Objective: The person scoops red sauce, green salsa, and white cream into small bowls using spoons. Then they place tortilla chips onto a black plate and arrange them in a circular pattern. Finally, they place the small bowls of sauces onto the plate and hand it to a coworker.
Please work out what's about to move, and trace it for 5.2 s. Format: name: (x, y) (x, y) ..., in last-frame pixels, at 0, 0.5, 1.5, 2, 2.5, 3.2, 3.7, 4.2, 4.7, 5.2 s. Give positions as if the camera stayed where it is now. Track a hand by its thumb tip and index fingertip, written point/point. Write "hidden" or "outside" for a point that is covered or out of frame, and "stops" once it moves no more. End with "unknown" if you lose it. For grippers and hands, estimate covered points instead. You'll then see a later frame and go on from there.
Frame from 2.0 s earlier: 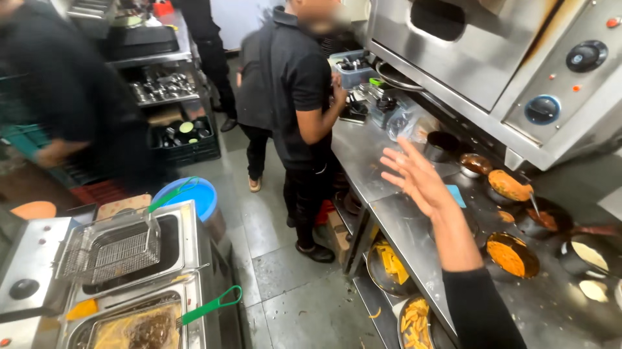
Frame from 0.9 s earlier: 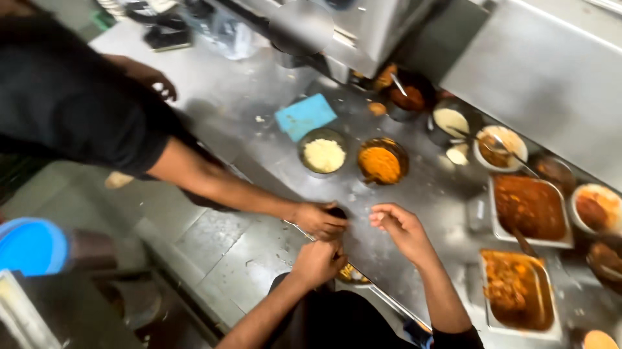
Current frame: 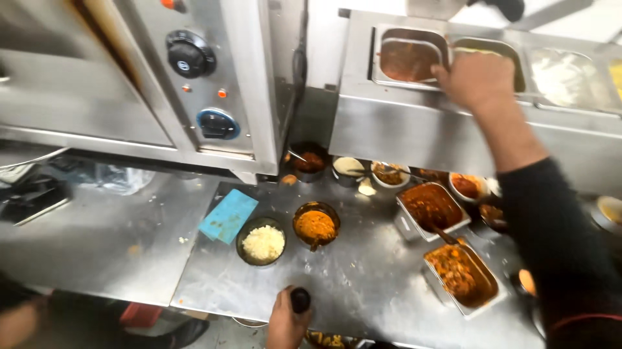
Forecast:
small round black sauce cup: (299, 300) (355, 264) (412, 51) (405, 52) (402, 54) (386, 204) (349, 261) stops
steel salsa ladle: hidden hidden (483, 34) (469, 33) (474, 41) (452, 72) (460, 75) stops
left hand: (309, 308)/(292, 282) (371, 274)/(339, 250) (435, 61)/(401, 22) (427, 60)/(391, 21) (427, 62)/(394, 26) (416, 213)/(394, 175) (366, 269)/(354, 246) (371, 273)/(358, 254) (302, 273)/(301, 282) (163, 315)/(174, 316)
right hand: (437, 68)/(458, 58) (439, 78)/(456, 79) (519, 53)/(520, 71) (508, 56)/(508, 67) (507, 57)/(505, 75) (480, 56)/(484, 60) (512, 171)/(505, 172) (455, 254)/(447, 250) (389, 264)/(383, 261) (329, 285)/(324, 282)

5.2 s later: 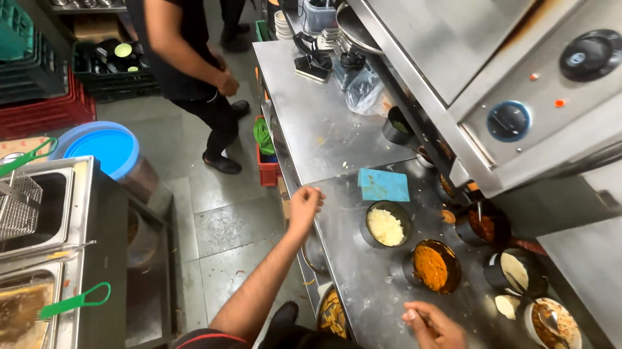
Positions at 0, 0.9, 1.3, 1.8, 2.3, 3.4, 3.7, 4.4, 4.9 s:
small cup with orange interior: hidden (293, 152) (351, 228) outside outside outside outside outside outside
left hand: (317, 189)/(319, 197) (287, 152)/(289, 146) (363, 228)/(365, 215) outside outside outside outside outside outside
right hand: (412, 313)/(409, 306) (407, 325)/(406, 315) (443, 339)/(442, 333) outside outside outside outside outside outside

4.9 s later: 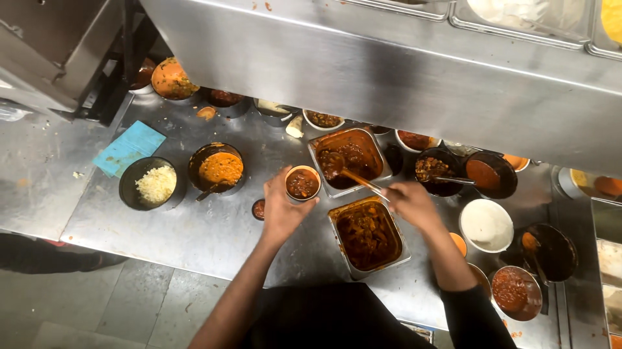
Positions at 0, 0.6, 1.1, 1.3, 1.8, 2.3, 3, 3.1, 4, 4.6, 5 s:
small cup with orange interior: (302, 184) (331, 165) (329, 170) (324, 171) (305, 213) stops
sauce-coated steel ladle: (362, 180) (369, 179) (363, 181) (366, 182) (368, 169) (380, 180) stops
black oval two-compartment dish: hidden hidden (211, 244) (211, 244) (211, 244) (200, 245) (225, 242) (228, 239) (253, 178) (288, 100) (363, 14)
steel guacamole spoon: hidden hidden hidden hidden hidden hidden outside outside (391, 10) outside (435, 15)
left hand: (317, 200)/(290, 166) (341, 183)/(317, 147) (340, 187)/(318, 151) (336, 189)/(313, 154) (312, 225)/(292, 198) (260, 238)/(251, 219) (243, 248)/(228, 221) (246, 245)/(231, 221) (280, 206)/(261, 162) (332, 155)/(318, 83) (370, 88)/outside
right hand: (382, 191)/(384, 195) (397, 209)/(394, 209) (390, 212)/(386, 213) (392, 211)/(387, 214) (394, 193)/(389, 185) (383, 172)/(382, 158) outside outside outside outside (486, 29)/(466, 47)

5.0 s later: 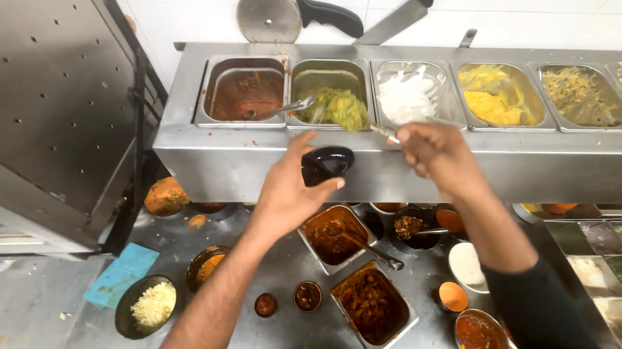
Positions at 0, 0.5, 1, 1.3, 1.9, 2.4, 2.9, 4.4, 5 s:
black oval two-compartment dish: (327, 165) (322, 176) (311, 198) (302, 202) (371, 243) (370, 242) (373, 228) (419, 97) (391, 80)
steel guacamole spoon: (367, 123) (353, 161) (347, 93) (352, 119) stops
steel cream spoon: hidden (445, 123) (445, 123) (445, 123) (445, 123) (445, 123) (446, 105) (451, 67) (467, 94)
left hand: (338, 184)/(312, 131) (342, 183)/(305, 136) (322, 207)/(291, 162) (316, 215)/(282, 175) (369, 270)/(357, 196) (366, 267)/(359, 214) (367, 253)/(352, 203) (429, 114)/(394, 95) (404, 98)/(371, 72)
right hand: (401, 133)/(393, 143) (391, 187)/(385, 170) (376, 115)/(374, 101) (343, 192)/(347, 205) (373, 227)/(361, 230) (378, 196)/(377, 196) (463, 99)/(466, 98) (487, 85)/(486, 94) (485, 95)/(492, 99)

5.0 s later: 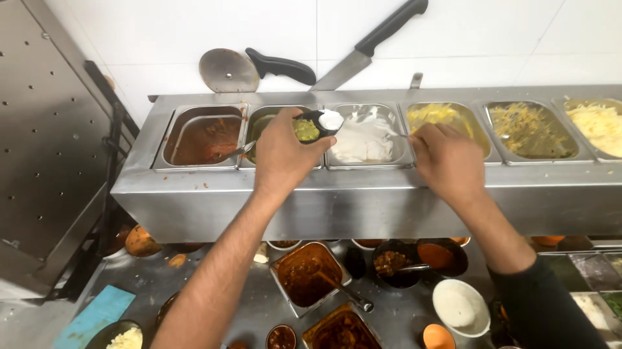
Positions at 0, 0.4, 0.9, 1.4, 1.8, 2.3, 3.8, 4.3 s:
small round black sauce cup: (238, 345) (238, 345) (238, 345) (238, 345) (238, 345) (238, 345) outside hidden
black oval two-compartment dish: (317, 126) (310, 138) (331, 139) (319, 126) (336, 165) (314, 234) (250, 298) (250, 298)
steel cream spoon: (397, 135) (370, 156) (378, 115) (385, 132) (385, 124) hidden hidden hidden
left hand: (332, 141)/(302, 118) (325, 153)/(295, 126) (339, 155)/(311, 134) (330, 142)/(303, 123) (339, 198)/(333, 148) (315, 271)/(306, 218) outside outside
right hand: (411, 136)/(419, 139) (392, 148)/(395, 155) (414, 124)/(416, 133) (417, 151)/(416, 149) (401, 132)/(406, 134) (355, 209)/(323, 207) outside outside

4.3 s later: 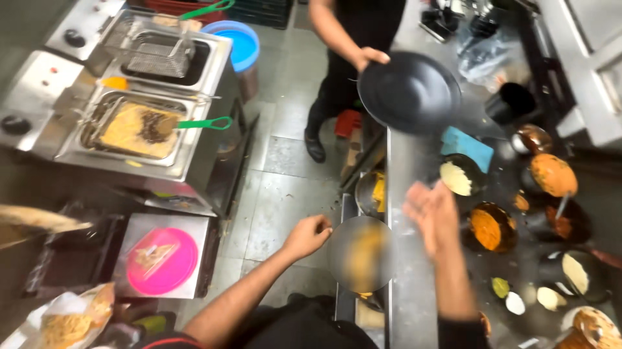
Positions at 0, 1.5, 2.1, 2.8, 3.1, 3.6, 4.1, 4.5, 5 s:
round black plate: (409, 92) outside outside outside outside outside outside outside outside
left hand: (331, 230)/(328, 226) outside outside outside outside outside outside outside outside
right hand: (441, 191)/(430, 184) (56, 234)/(58, 233) outside outside outside outside outside outside outside

